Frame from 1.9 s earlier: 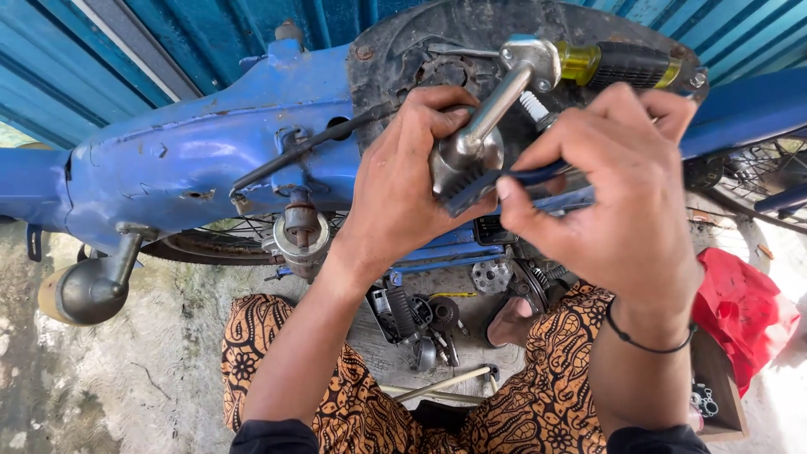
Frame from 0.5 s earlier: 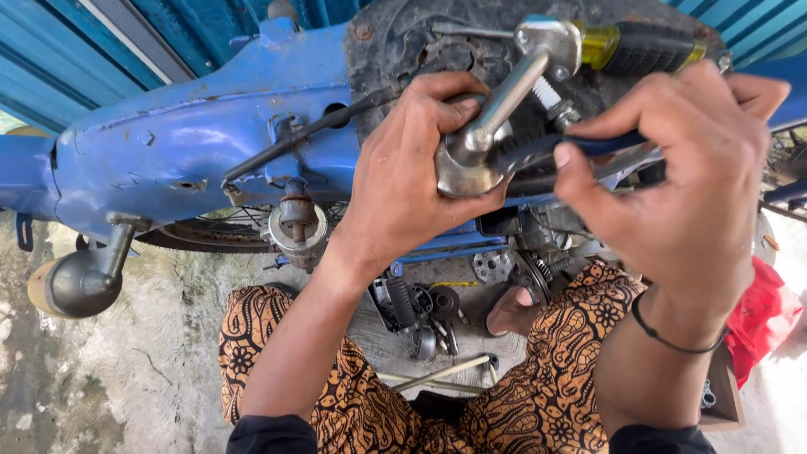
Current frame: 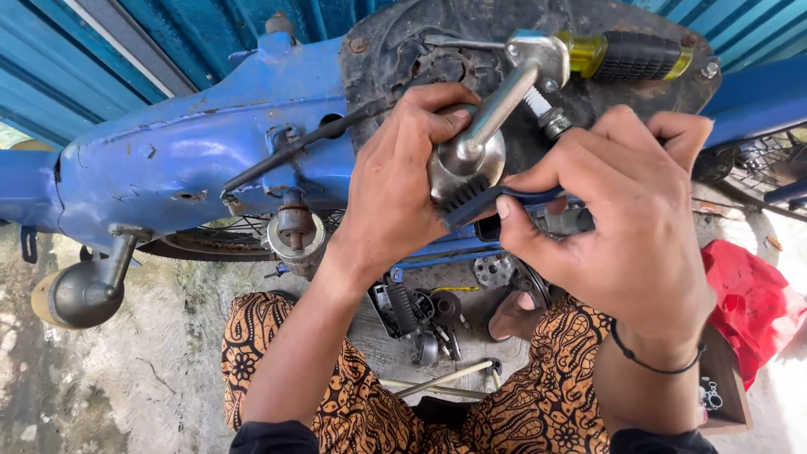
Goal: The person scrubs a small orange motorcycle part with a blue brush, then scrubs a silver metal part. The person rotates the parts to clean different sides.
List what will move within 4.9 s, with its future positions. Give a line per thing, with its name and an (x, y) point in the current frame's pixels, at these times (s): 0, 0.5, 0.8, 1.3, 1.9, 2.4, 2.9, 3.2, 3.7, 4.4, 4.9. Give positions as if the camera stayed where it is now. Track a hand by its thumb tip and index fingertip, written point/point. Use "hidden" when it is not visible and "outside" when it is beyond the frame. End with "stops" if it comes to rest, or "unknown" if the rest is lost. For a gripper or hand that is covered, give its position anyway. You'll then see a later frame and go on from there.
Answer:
dark blue brush: (509, 195) (560, 156) (563, 147) (498, 193) (554, 149) (513, 179) (560, 158) (561, 153) (499, 200) (508, 197) (562, 159)
right hand: (506, 187)/(542, 188) (537, 157)/(566, 165) (537, 151)/(567, 157) (488, 196)/(508, 177) (535, 145)/(559, 161) (512, 159)/(533, 178) (542, 153)/(558, 170) (543, 151)/(561, 167) (494, 193)/(515, 205) (503, 185)/(527, 198) (541, 155)/(567, 167)

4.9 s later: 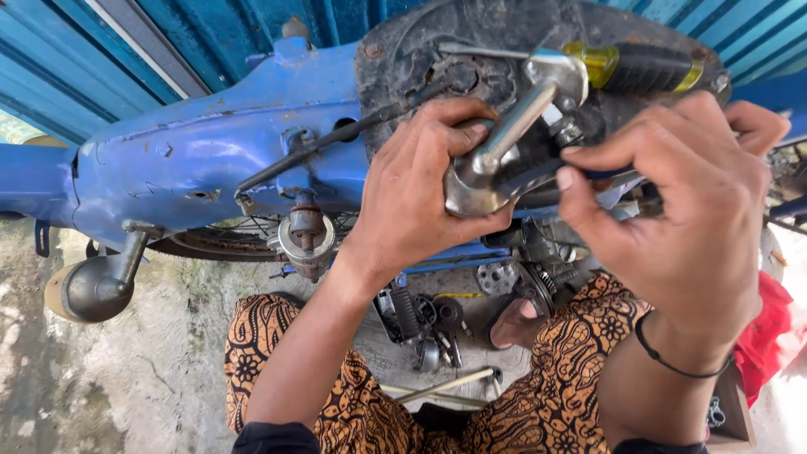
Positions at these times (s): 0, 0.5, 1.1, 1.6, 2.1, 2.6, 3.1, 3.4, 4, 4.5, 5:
dark blue brush: (571, 168) (531, 196) (576, 158) (542, 188) (583, 164) (530, 213) (580, 170) (576, 170) (542, 199) (581, 161) (526, 203)
right hand: (550, 163)/(575, 176) (523, 185)/(543, 197) (557, 152)/(574, 169) (536, 178)/(554, 184) (562, 163)/(578, 176) (523, 201)/(542, 216) (559, 167)/(571, 179) (557, 166)/(570, 177) (524, 196)/(538, 199) (562, 163)/(571, 170) (522, 200)/(538, 202)

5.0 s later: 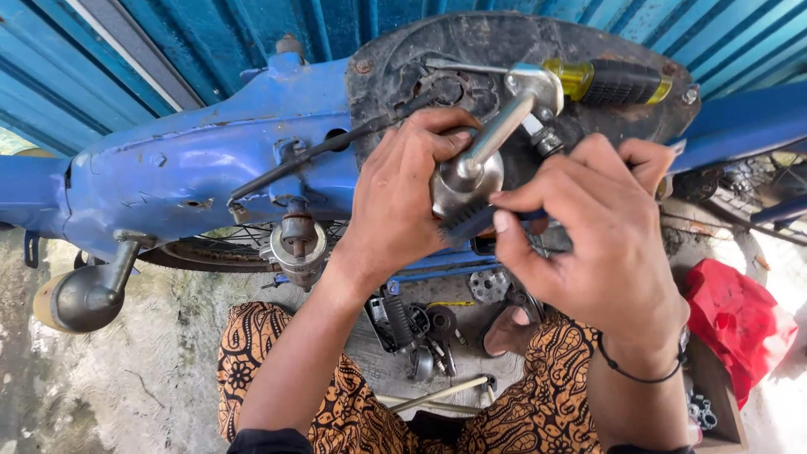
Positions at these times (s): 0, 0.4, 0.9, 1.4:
silver metal turn signal housing with stalk: (482, 155) (480, 153) (481, 151) (446, 117)
dark blue brush: (511, 209) (510, 212) (556, 168) (541, 114)
left hand: (499, 190)/(456, 152) (496, 194)/(458, 149) (498, 202)/(459, 145) (488, 152)/(429, 109)
right hand: (506, 206)/(522, 208) (508, 201)/(518, 211) (541, 167)/(550, 171) (521, 115)/(528, 103)

